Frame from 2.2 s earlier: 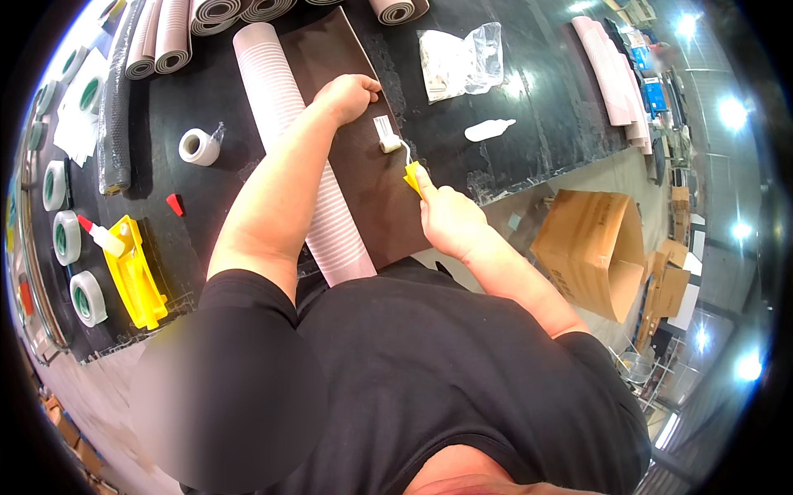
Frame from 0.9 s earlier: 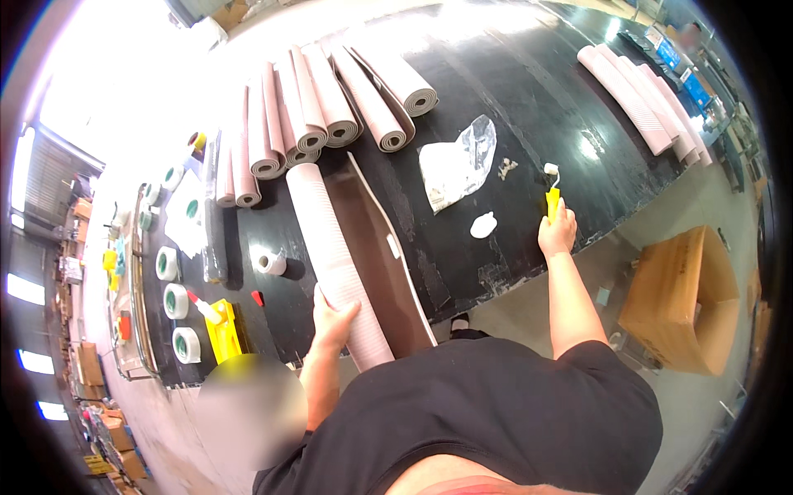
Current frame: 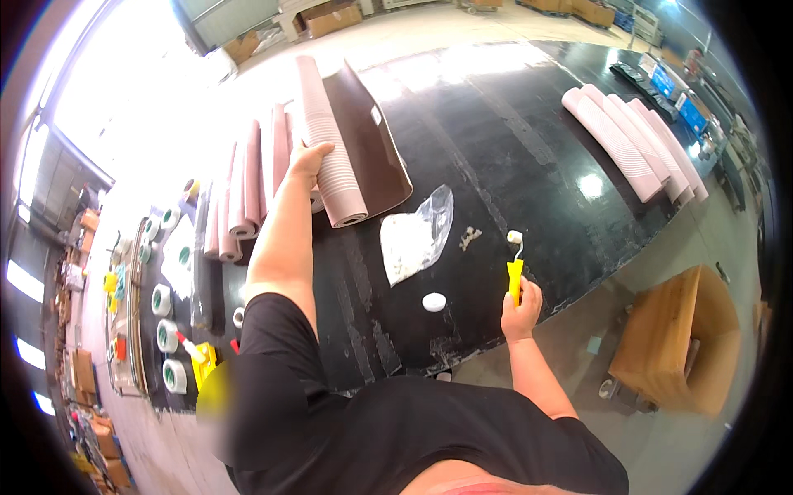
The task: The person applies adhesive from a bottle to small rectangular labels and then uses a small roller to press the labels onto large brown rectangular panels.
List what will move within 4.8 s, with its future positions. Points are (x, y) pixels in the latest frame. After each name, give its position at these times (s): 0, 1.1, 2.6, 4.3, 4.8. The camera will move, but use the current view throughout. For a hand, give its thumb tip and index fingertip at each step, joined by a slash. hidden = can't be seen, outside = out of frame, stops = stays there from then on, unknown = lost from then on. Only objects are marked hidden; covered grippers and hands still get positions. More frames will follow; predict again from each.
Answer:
small roller with yellow handle: (514, 273) (480, 272) (632, 222) (608, 165) (610, 167)
rolled pink and brown mat: (613, 142) (613, 142) (613, 142) (587, 210) (587, 205)
clear plastic bag of labels: (414, 238) (414, 238) (484, 148) stops
white adhesive squeeze bottle: (434, 302) (434, 302) (626, 237) (609, 179) (603, 177)
left hand: (331, 144)/(322, 136) (413, 321)/(408, 291) (483, 177)/(466, 156) (589, 258)/(559, 236) (590, 247)/(559, 216)
right hand: (510, 296)/(522, 280) (463, 310)/(470, 282) (608, 247)/(618, 236) (595, 187)/(599, 178) (594, 189)/(601, 174)

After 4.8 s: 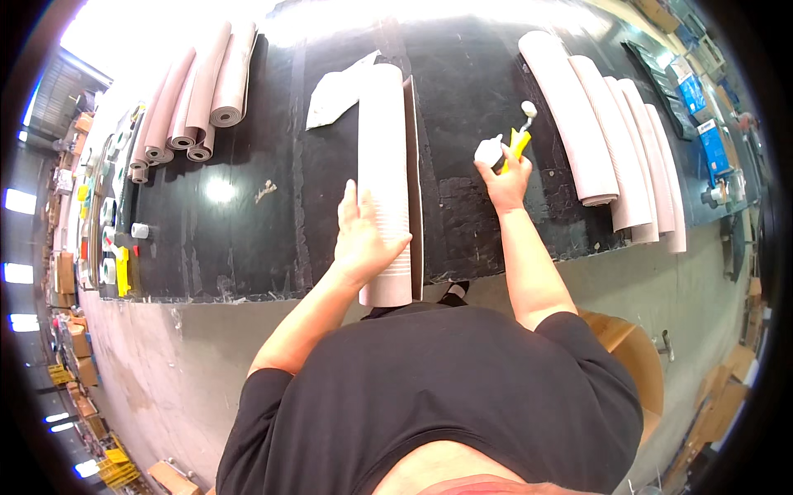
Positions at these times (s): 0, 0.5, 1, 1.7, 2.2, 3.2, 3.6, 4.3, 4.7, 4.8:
small roller with yellow handle: (518, 142) (449, 186) (406, 202) (411, 202) (535, 218) (530, 203) stops
rolled pink and brown mat: (387, 186) (390, 184) (381, 170) (387, 165) (389, 181) (352, 191) (351, 182) stops
clear plastic bag of labels: (336, 94) (336, 94) (334, 59) (488, 83) (487, 107) (487, 107) (487, 107) (483, 100) (485, 130) (481, 130)
white adhesive squeeze bottle: (488, 152) (490, 154) (490, 154) (490, 154) (490, 154) (490, 154) (468, 182) (404, 240) stops
left hand: (403, 240)/(361, 188) (409, 208)/(365, 172) (331, 70)/(326, 69) (469, 88)/(459, 87) (408, 202)/(411, 194) (374, 195)/(410, 178) (437, 148)/(442, 141) (502, 128)/(499, 127) (488, 154)/(486, 153) (486, 150)/(490, 149)
right hand: (483, 164)/(505, 148) (419, 234)/(435, 204) (383, 254)/(394, 223) (389, 256)/(398, 223) (509, 240)/(521, 226) (484, 173)/(521, 158) (454, 184)/(464, 170) (393, 246)/(401, 233) stops

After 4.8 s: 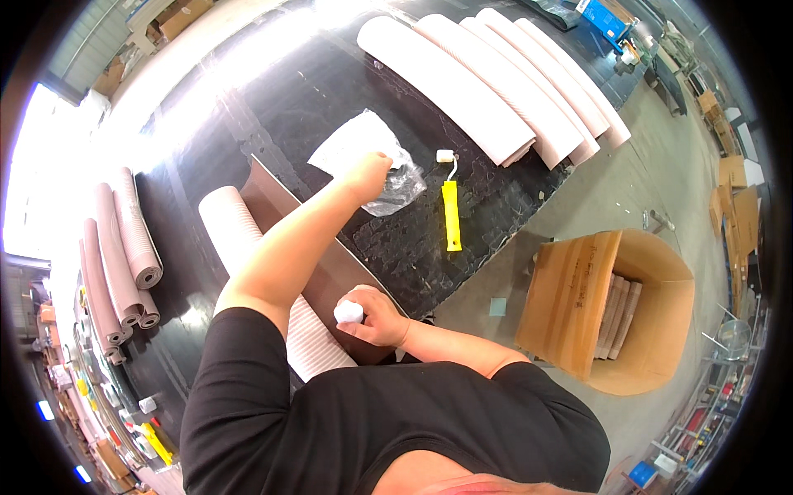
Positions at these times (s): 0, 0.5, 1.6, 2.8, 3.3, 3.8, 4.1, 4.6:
rolled pink and brown mat: (279, 280) (279, 280) (279, 280) (279, 280) (279, 280) (281, 289) (264, 290) (264, 290)
white adhesive squeeze bottle: (348, 312) (351, 312) (346, 315) (361, 268) (359, 275) (361, 267) (361, 235) (353, 226)
small white rectangular label: hidden hidden (393, 162) (334, 278) (305, 252) (324, 213) (326, 212) (329, 206)
left hand: (383, 174)/(387, 169) (387, 174)/(391, 170) (393, 168)/(398, 154) (332, 274)/(320, 255) (302, 249)/(306, 245) (325, 203)/(330, 206) (328, 201)/(332, 207) (330, 195)/(334, 201)
right hand: (342, 326)/(345, 306) (343, 327)/(346, 305) (341, 325)/(347, 308) (344, 282)/(353, 266) (353, 294)/(358, 269) (370, 275)/(364, 251) (376, 241)/(357, 226) (367, 230)/(353, 221)

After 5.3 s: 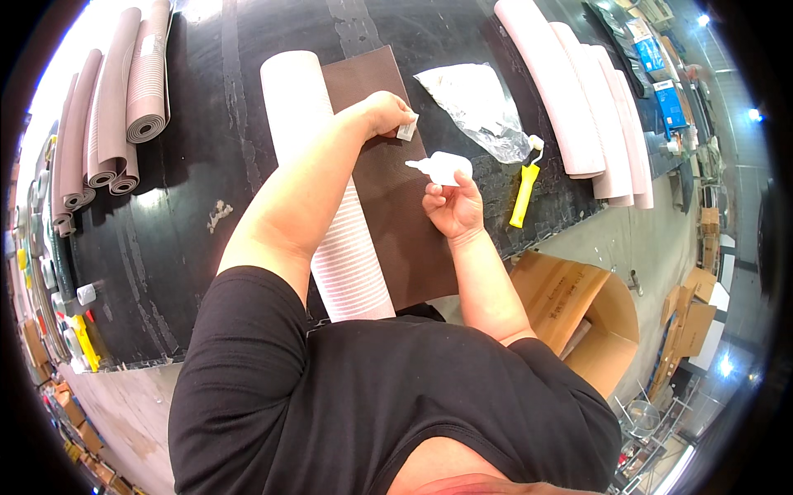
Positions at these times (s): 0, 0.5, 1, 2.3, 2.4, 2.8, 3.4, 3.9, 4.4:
white adhesive squeeze bottle: (447, 168) (453, 168) (454, 173) (448, 171) (446, 170) (447, 170) (448, 176) (448, 178) (462, 179)
right hand: (460, 172)/(443, 161) (444, 167)/(441, 160) (436, 169)/(437, 158) (427, 171)/(426, 164) (426, 171)/(426, 164) (424, 171)/(426, 164) (425, 176)/(428, 170) (426, 179)/(428, 176) (437, 176)/(435, 171)

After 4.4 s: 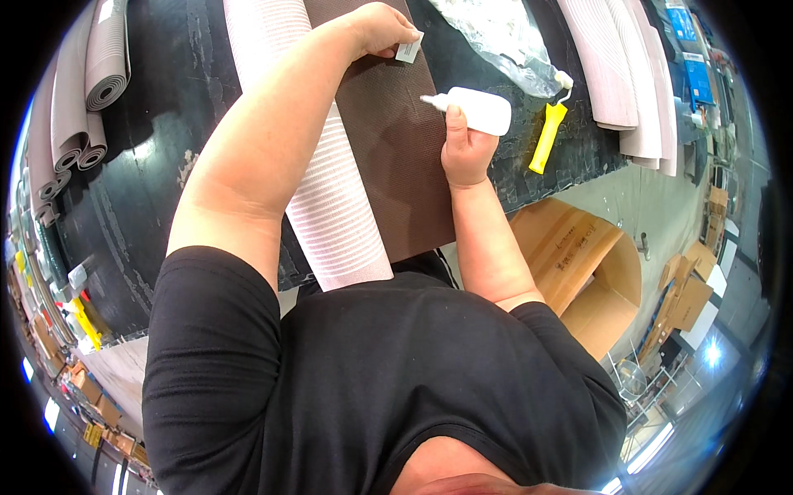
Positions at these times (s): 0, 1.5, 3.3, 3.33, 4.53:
white adhesive squeeze bottle: (477, 111) (466, 101) (466, 127) (466, 127) (490, 112)
right hand: (445, 106)/(444, 100) (442, 97)/(442, 91) (440, 124)/(439, 117) (439, 124)/(439, 117) (489, 116)/(476, 115)

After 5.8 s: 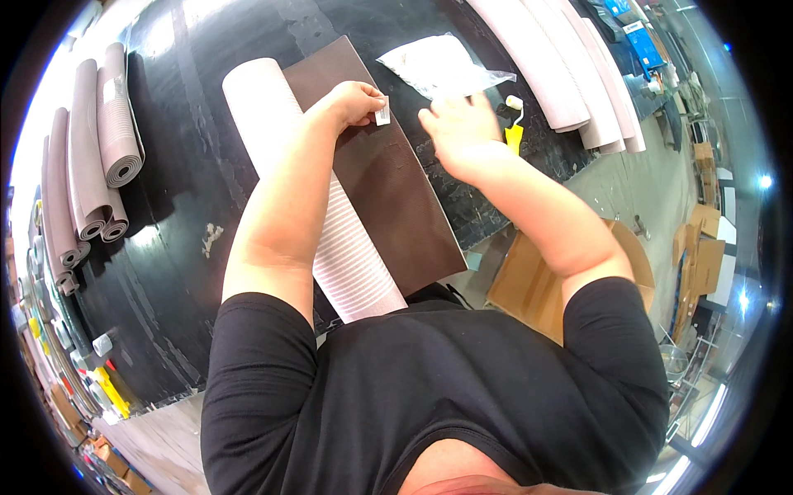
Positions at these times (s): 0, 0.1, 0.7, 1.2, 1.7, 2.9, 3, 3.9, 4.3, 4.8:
white adhesive squeeze bottle: (452, 133) (452, 131) (464, 139) (442, 159) (458, 134) (421, 145) (415, 143) (429, 133) (437, 134) (431, 139)
right hand: (436, 143)/(431, 119) (465, 123)/(462, 84) (454, 148)/(452, 133) (454, 170)/(448, 158) (468, 141)/(452, 126) (417, 154)/(422, 134) (408, 154)/(414, 135) (411, 145)/(416, 121) (420, 145)/(421, 129) (412, 150)/(418, 137)

